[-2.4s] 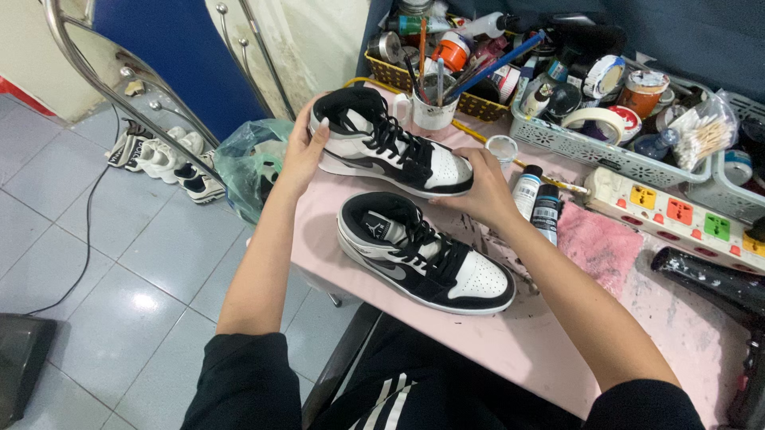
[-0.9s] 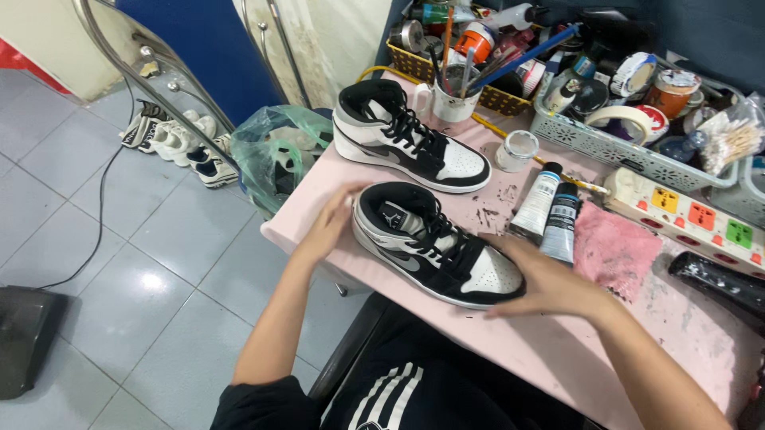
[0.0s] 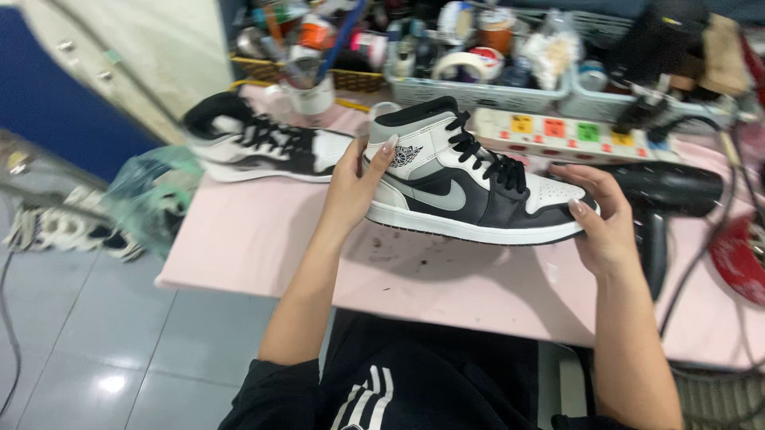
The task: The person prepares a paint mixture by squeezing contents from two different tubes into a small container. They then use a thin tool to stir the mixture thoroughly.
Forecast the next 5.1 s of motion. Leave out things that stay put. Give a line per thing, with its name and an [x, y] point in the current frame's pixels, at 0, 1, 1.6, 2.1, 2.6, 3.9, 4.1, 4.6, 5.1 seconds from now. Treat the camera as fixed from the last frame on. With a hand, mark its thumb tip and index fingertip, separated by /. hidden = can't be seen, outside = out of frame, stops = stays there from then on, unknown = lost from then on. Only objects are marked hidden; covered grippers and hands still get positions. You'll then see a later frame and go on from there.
black, white and grey high-top sneaker: [472, 191] [514, 198] [534, 193] [519, 182] [501, 199] [431, 195] [371, 224] [316, 224] [315, 224]
left hand: [391, 146]/[389, 139] [438, 162]/[431, 145] [462, 175]/[459, 142] [458, 222]/[441, 137] [434, 195]/[417, 148] [304, 182]/[302, 157] [263, 178]/[252, 164] [218, 187]/[213, 181] [227, 186]/[201, 176]
right hand: [568, 204]/[572, 172] [613, 228]/[633, 192] [641, 206]/[611, 186] [629, 204]/[606, 184] [626, 176]/[588, 174] [505, 213]/[485, 189] [437, 222]/[424, 188] [376, 211]/[378, 192] [391, 215]/[398, 192]

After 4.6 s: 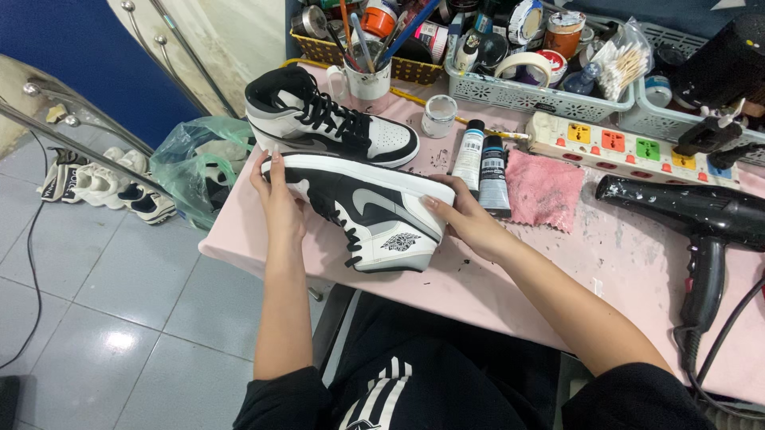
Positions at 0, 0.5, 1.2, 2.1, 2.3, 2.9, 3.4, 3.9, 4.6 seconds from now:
black, white and grey high-top sneaker: [365, 205] [366, 205] [389, 201] stops
small clear mixing jar: [439, 116] [439, 116] [442, 117] [577, 238] [578, 249] [597, 249] stops
white paint tube with blue band: [469, 159] [469, 159] [466, 155] [714, 201] [708, 221] [687, 287] [657, 245] [642, 246] [632, 247]
black tube cap: [476, 125] [476, 125] [471, 125] [620, 215] [620, 227] [591, 282] [574, 251] [566, 258] [565, 261]
left hand: [274, 158]/[267, 152] [284, 158]/[258, 145] [444, 145]/[434, 78] [557, 265]/[573, 198] [563, 279]/[572, 209] [617, 296]/[593, 269] [583, 246]/[584, 246] [565, 241]/[579, 250] [558, 243]/[570, 264]
right hand: [430, 199]/[430, 181] [443, 206]/[451, 183] [468, 166]/[449, 155] [729, 198]/[708, 176] [724, 219]/[703, 197] [721, 274]/[690, 267] [682, 242]/[681, 204] [638, 262]/[653, 212] [640, 252]/[633, 213]

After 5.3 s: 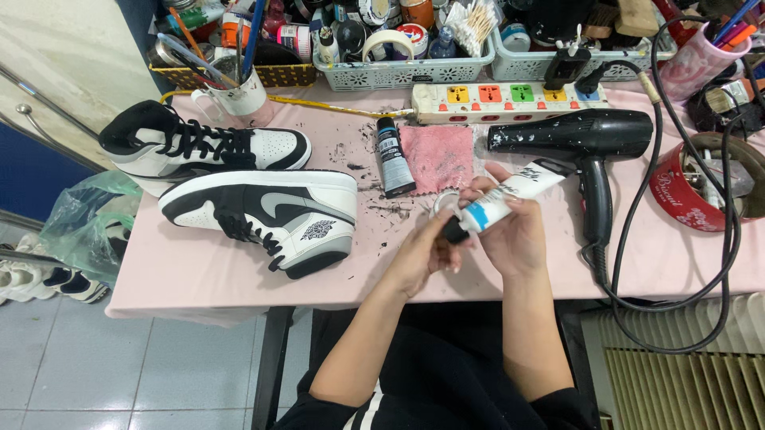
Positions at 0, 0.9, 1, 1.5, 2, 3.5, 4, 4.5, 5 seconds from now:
white paint tube with blue band: [509, 196] [523, 195] [523, 197] [516, 223] [524, 231] [529, 224] [543, 221] [535, 204] [528, 198]
black tube cap: [454, 229] [406, 212] stops
left hand: [439, 216]/[460, 229] [414, 229]/[390, 193] [411, 226]/[384, 184] [475, 220]/[462, 215] [467, 218]/[462, 208] [460, 192]/[461, 209] [448, 153]/[439, 159] [432, 48]/[423, 49] outside
right hand: [510, 201]/[492, 168] [555, 181]/[516, 185] [555, 184]/[518, 188] [537, 208]/[492, 215] [539, 214]/[496, 220] [554, 212]/[521, 225] [568, 212]/[534, 216] [558, 195]/[527, 201] [548, 188]/[523, 192]

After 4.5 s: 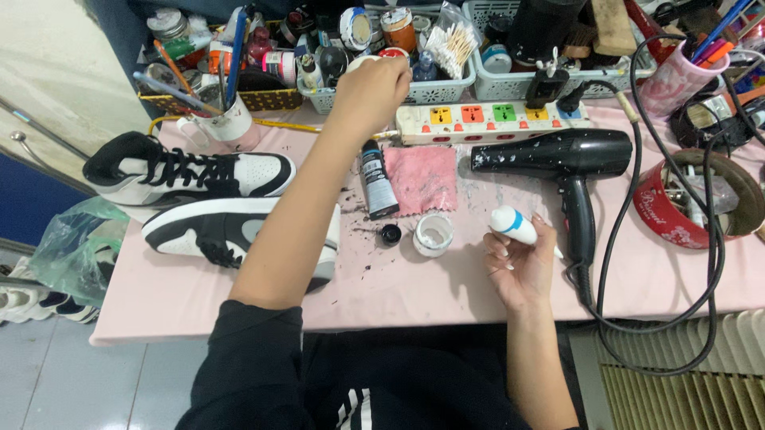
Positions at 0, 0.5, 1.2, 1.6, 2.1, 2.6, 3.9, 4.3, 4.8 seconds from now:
white paint tube with blue band: [516, 227] [511, 219] [527, 207] [477, 201] [483, 198] [492, 208] [507, 245] [506, 234] [505, 232]
left hand: [408, 75]/[401, 76] outside [426, 116]/[424, 108] [427, 226]/[431, 207] [415, 219]/[418, 200] [419, 249]/[406, 198] [453, 261]/[435, 215] [458, 260]/[433, 218] [456, 260]/[421, 212]
right hand: [538, 217]/[508, 224] [530, 209]/[506, 213] [521, 206]/[506, 202] [459, 209]/[463, 209] [464, 201]/[468, 208] [483, 202]/[484, 205] [490, 240]/[509, 224] [490, 228]/[499, 218] [523, 217]/[503, 228]

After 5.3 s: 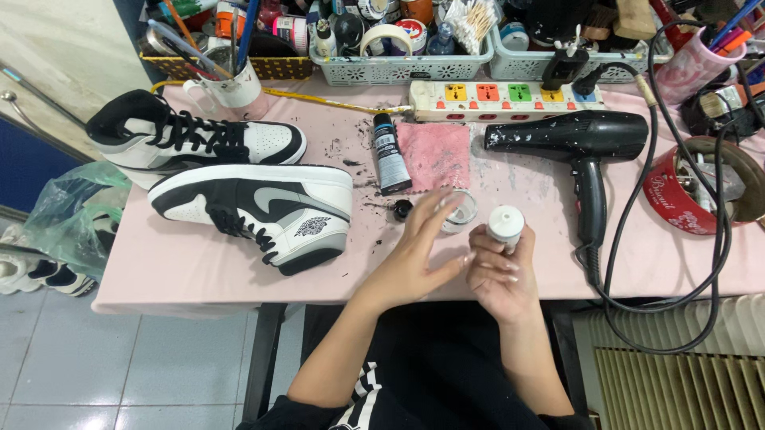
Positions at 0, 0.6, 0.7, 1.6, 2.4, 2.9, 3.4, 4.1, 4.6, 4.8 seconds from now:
white paint tube with blue band: [506, 227] [408, 218] [382, 208] [391, 219] [456, 232] [439, 243] [428, 239] [438, 224] [444, 149] [403, 71]
black tube cap: [402, 210] hidden hidden [452, 221] [492, 224] [487, 229] [478, 217] [477, 215] [477, 139] [432, 53]
left hand: [464, 261]/[453, 194] [404, 232]/[397, 203] [373, 214]/[370, 190] [408, 228]/[395, 205] [472, 255]/[463, 217] [461, 250]/[464, 227] [459, 239]/[456, 226] [454, 244]/[447, 210] [451, 174]/[453, 131] [419, 94]/[404, 51]
right hand: [519, 218]/[488, 232] [441, 247]/[415, 242] [409, 258]/[404, 244] [447, 235]/[453, 202] [489, 235]/[481, 209] [495, 243]/[482, 217] [493, 233]/[471, 193] [485, 229]/[466, 198] [477, 148]/[479, 127] [458, 82]/[449, 71]

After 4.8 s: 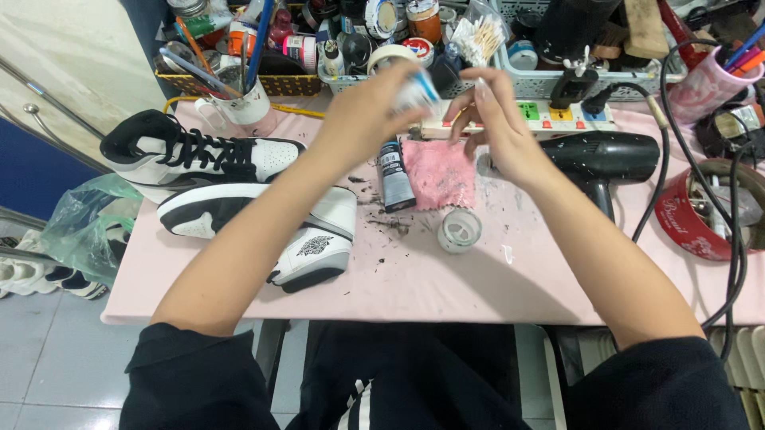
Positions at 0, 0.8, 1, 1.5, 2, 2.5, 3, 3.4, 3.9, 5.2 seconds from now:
white paint tube with blue band: [414, 93] [376, 42] [409, 11] [427, 46] [418, 13] [413, 16] [417, 22] stops
black tube cap: [442, 76] [380, 23] outside [432, 48] [430, 45] [428, 43] [437, 48] stops
grey and black paint tube: [394, 174] [432, 39] outside outside outside outside outside outside hidden hidden
small bottle with black cap: [332, 59] [332, 59] [332, 59] [332, 59] [332, 59] [332, 59] [338, 58] [427, 80] [450, 210] [463, 253]
left hand: [429, 115]/[415, 73] [396, 53]/[380, 18] [428, 22]/outside [432, 70]/[430, 17] [429, 57]/[439, 3] [429, 56]/[417, 3] [346, 53]/[334, 38] [436, 67]/[417, 42] [457, 231]/[443, 196] [475, 284]/[467, 280]
right hand: [468, 104]/[460, 92] [465, 71]/[469, 57] outside [462, 42]/[454, 36] [469, 40]/[459, 29] [468, 46]/[451, 25] [458, 39]/outside [419, 114]/[423, 86] [480, 195]/[486, 192] [490, 266]/[482, 223]

